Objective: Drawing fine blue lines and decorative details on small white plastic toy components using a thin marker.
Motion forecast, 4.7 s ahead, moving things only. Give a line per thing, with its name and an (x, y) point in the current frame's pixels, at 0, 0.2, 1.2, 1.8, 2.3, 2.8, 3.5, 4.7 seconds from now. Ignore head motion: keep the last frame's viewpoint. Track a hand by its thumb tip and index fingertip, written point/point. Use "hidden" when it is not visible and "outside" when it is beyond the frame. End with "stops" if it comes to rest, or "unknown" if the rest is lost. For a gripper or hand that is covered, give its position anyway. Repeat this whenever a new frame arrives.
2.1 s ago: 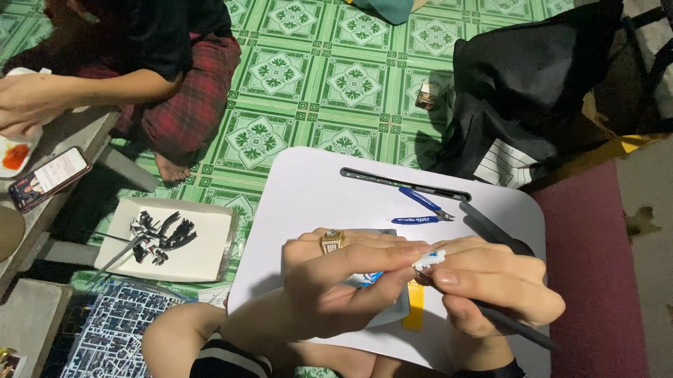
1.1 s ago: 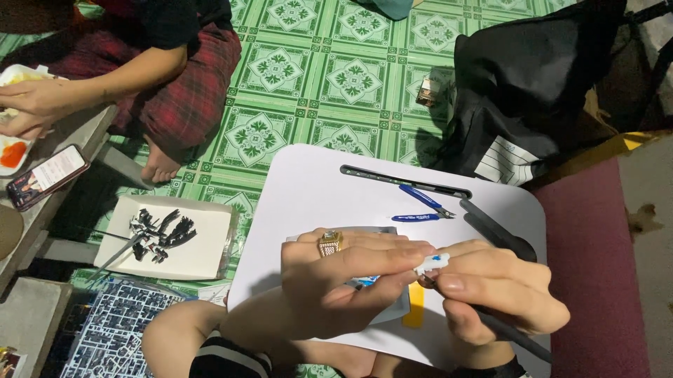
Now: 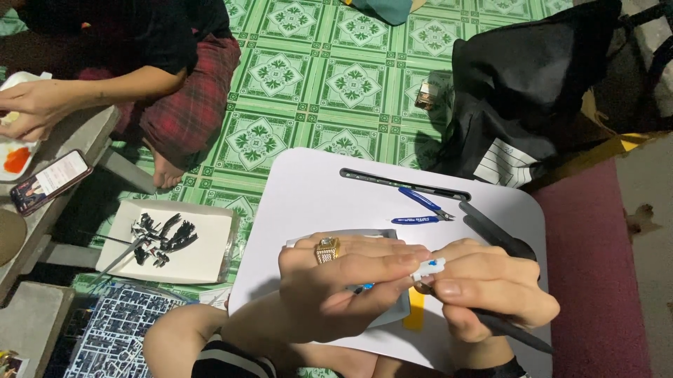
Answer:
small white plastic toy part with blue marks: (429, 268) (428, 267) (425, 267) (423, 269) (405, 271) (405, 271) (403, 265) (408, 267)
thin black marker: (507, 329) (504, 331) (508, 330) (509, 335) (512, 327) (483, 330) (504, 310) (503, 318)
left hand: (413, 278)/(408, 262) (413, 283)/(405, 264) (413, 281)/(406, 262) (408, 282)/(401, 258) (388, 277)/(390, 253) (396, 269)/(393, 250) (401, 284)/(393, 246) (409, 289)/(403, 254)
right hand: (450, 310)/(445, 291) (451, 309)/(448, 288) (460, 310)/(455, 288) (459, 308)/(452, 284) (464, 301)/(469, 278) (419, 300)/(436, 283) (451, 293)/(455, 270) (453, 289)/(448, 269)

